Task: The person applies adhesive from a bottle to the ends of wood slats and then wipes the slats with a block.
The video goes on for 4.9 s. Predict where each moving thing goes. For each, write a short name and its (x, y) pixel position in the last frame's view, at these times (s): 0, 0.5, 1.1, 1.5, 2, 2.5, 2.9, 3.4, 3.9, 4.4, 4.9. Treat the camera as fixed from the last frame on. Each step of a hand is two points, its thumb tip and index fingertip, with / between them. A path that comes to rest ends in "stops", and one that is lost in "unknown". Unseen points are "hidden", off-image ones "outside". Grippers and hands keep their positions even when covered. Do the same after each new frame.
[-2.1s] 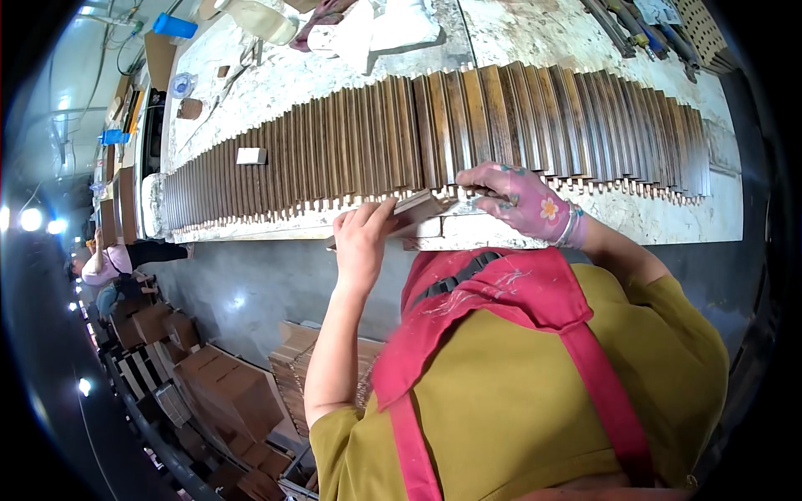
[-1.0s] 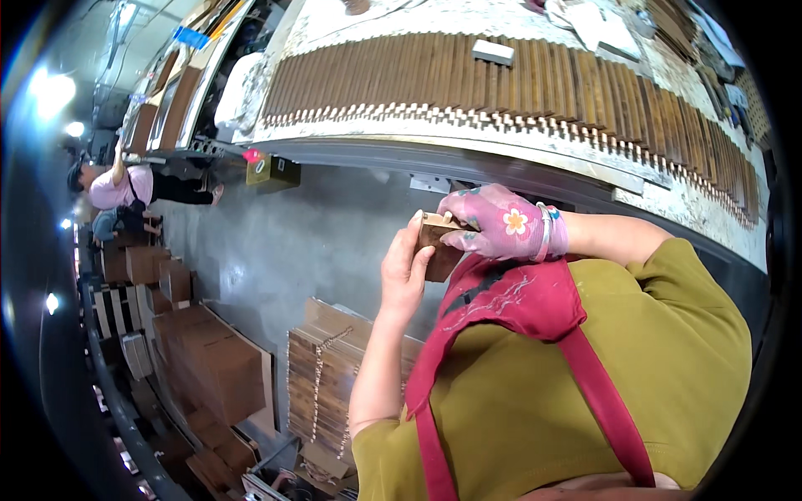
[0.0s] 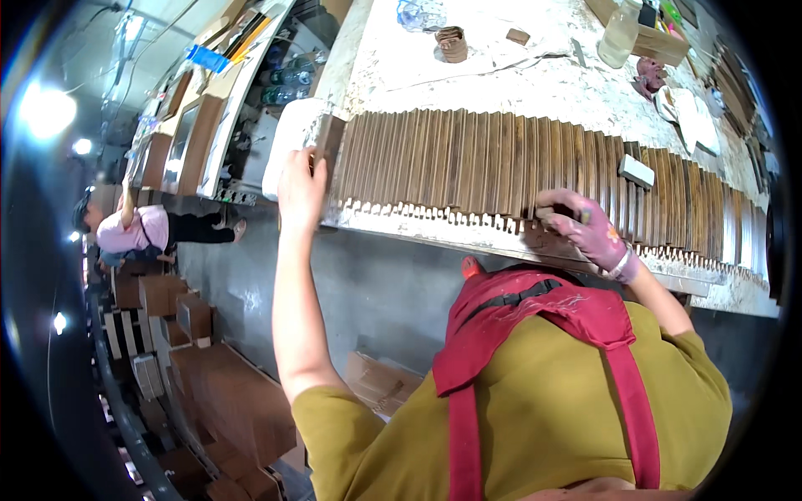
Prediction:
brown wooden slat: (328, 153) (339, 153) (359, 150) stops
white sponge block with brown face: (637, 172) (637, 172) (629, 171) (677, 169) (686, 193) (681, 196) (682, 196) (669, 170) (657, 169) (618, 137) (616, 148)
left hand: (323, 164)/(315, 154) (341, 143)/(336, 139) (566, 234)/(576, 194) (597, 239)/(604, 186) (600, 245)/(613, 197) (613, 246)/(614, 211) (609, 243)/(609, 203) (617, 253)/(626, 216) (568, 232)/(567, 201) (580, 238)/(575, 190) (591, 253)/(575, 195)
right hand: (550, 219)/(539, 203) (579, 228)/(578, 210) (631, 185)/(634, 158) (678, 183)/(673, 163) (688, 204)/(681, 187) (686, 210)/(673, 191) (687, 211)/(675, 192) (673, 183)/(666, 161) (661, 182)/(652, 159) (626, 149)/(617, 126) (620, 167)/(613, 152)

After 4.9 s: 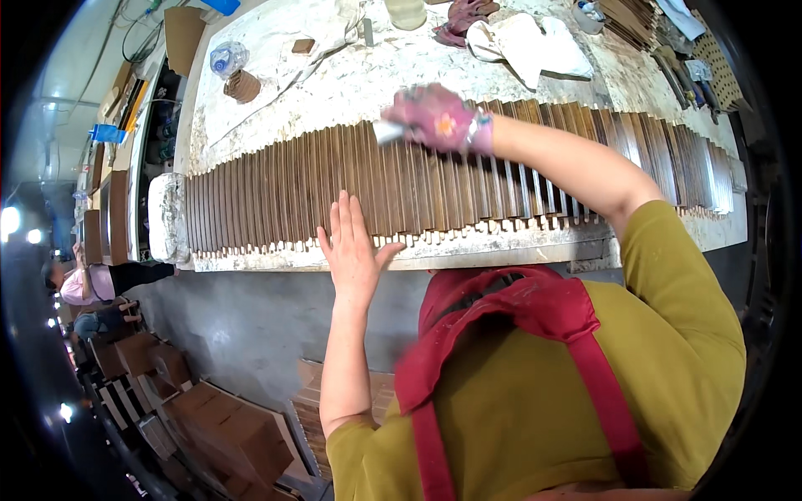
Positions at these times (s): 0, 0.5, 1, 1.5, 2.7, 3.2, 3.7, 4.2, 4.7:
white sponge block with brown face: (390, 130) (418, 211) (437, 219) (421, 122) (423, 127) (429, 135) (465, 131) (414, 106) (273, 83)
left hand: (398, 248)/(349, 201) (420, 245)/(370, 224) (422, 241)/(378, 222) (426, 244)/(382, 227) (459, 240)/(414, 229) (452, 248)/(417, 229) (423, 263)/(420, 257) (227, 217)/(226, 213) (211, 112)/(213, 107)
right hand: (403, 147)/(391, 135) (432, 201)/(415, 187) (441, 203)/(415, 193) (440, 143)/(420, 127) (440, 147)/(420, 136) (443, 130)/(426, 132) (477, 127)/(456, 123) (420, 99)/(419, 96) (272, 78)/(284, 75)

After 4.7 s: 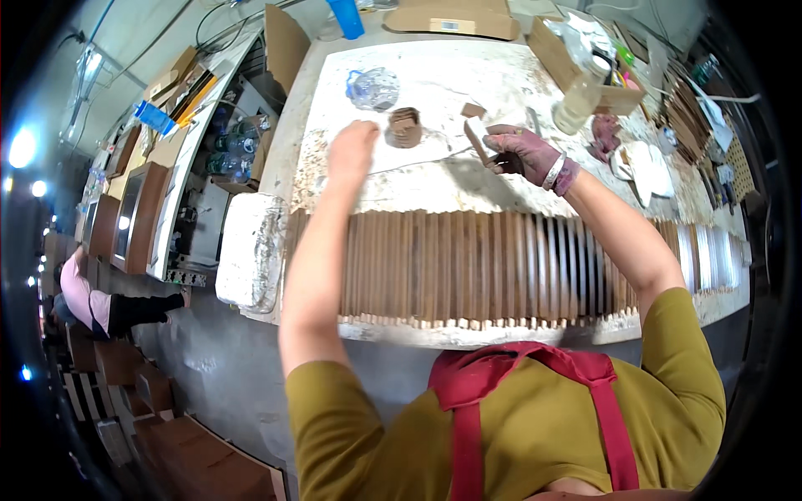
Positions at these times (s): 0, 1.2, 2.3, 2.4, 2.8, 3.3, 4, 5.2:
white sponge block with brown face: (480, 140) (414, 112) (421, 119) (425, 116) (421, 117) (421, 123) (430, 113) (427, 107)
small flat metal spatula: hidden (389, 107) (394, 122) (393, 121) (403, 128) (401, 131) (404, 116) (403, 106)
left hand: (383, 134)/(380, 130) (372, 101)/(373, 108) (379, 127)/(381, 131) (378, 126)/(381, 130) (386, 134)/(390, 139) (390, 138)/(394, 145) (391, 113)/(388, 119) (393, 101)/(389, 105)
right hand: (493, 138)/(486, 136) (420, 119)/(418, 100) (437, 110)/(419, 120) (438, 110)/(420, 118) (432, 108)/(423, 116) (428, 116)/(423, 122) (435, 108)/(432, 114) (435, 98)/(428, 104)

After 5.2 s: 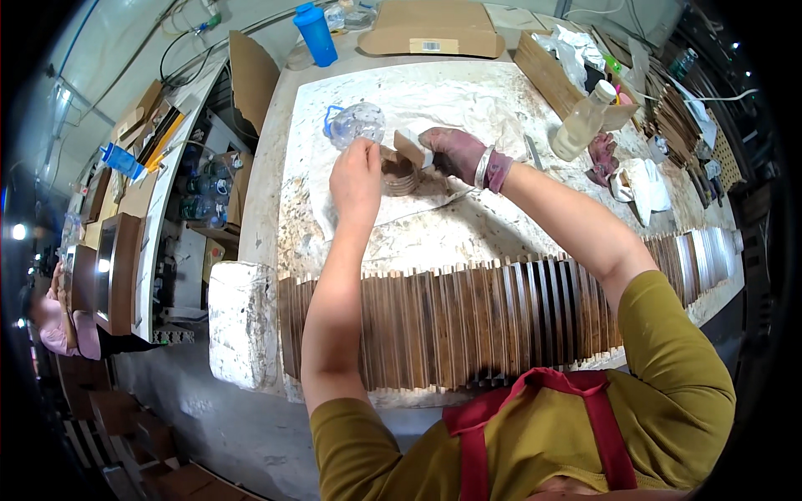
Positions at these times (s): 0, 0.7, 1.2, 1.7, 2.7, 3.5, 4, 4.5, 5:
white sponge block with brown face: (412, 149) (381, 135) (416, 141) (419, 154) (437, 133) (621, 241) (629, 302) (619, 302) (610, 340)
left hand: (375, 148)/(371, 152) (386, 158)/(382, 159) (382, 151)/(378, 153) (378, 150)/(374, 152) (390, 169)/(382, 157) (569, 359)/(570, 350) (580, 375)/(578, 370) (496, 383)/(471, 395) (504, 379)/(478, 398)
right hand: (421, 139)/(413, 145) (385, 135)/(390, 126) (424, 131)/(417, 138) (425, 148)/(421, 151) (451, 122)/(435, 134) (627, 248)/(619, 224) (634, 290)/(623, 291) (626, 295)/(617, 296) (618, 330)/(609, 335)

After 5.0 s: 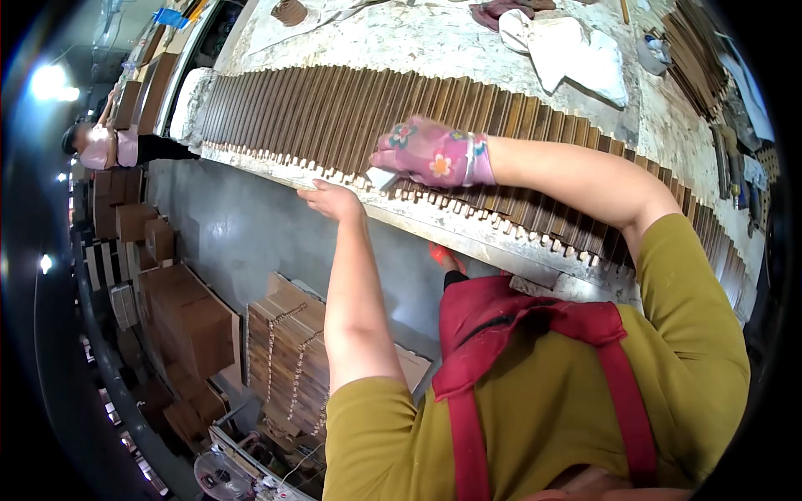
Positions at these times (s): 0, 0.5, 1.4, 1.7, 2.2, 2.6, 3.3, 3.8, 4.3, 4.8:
white sponge block with brown face: (382, 177) (400, 208) (469, 146) (478, 167) (422, 141) (482, 90) (439, 178) (511, 182) (483, 155) (498, 144)
left hand: (312, 183)/(297, 197) (312, 186)/(297, 200) (311, 187)/(298, 201) (314, 186)/(300, 200) (319, 180)/(303, 195) (315, 181)/(299, 195) (337, 197)/(329, 208) stops
right hand: (410, 178)/(381, 169) (419, 189)/(403, 185) (479, 136)/(462, 127) (486, 148)/(463, 137) (442, 161)/(418, 145) (486, 106)/(476, 91) (468, 188)/(440, 180) (516, 167)/(499, 156) (502, 166)/(485, 154) (514, 143)/(501, 130)

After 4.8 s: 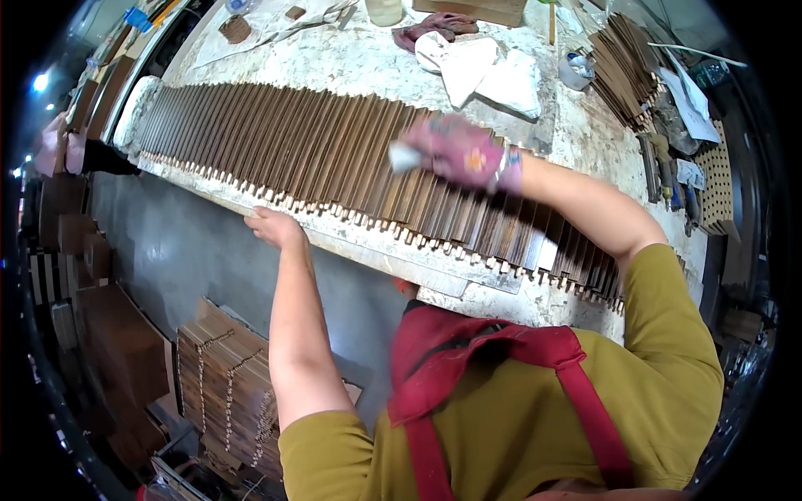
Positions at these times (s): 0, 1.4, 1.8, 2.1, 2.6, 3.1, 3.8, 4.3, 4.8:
white sponge block with brown face: (405, 157) (433, 181) (424, 186) (423, 261) (473, 144) (445, 199) (430, 223) (480, 246) (444, 225)
left hand: (252, 207)/(245, 221) (251, 210)/(244, 222) (249, 209)/(241, 221) (250, 209)/(244, 220) (252, 206)/(246, 218) (259, 211)/(252, 218) (330, 237)/(309, 243) stops
right hand: (420, 155)/(409, 143) (449, 175)/(439, 162) (440, 176)/(425, 162) (434, 242)/(414, 229) (487, 150)/(474, 136) (459, 209)/(444, 194) (446, 226)/(432, 211) (491, 220)/(473, 210) (460, 239)/(448, 220)

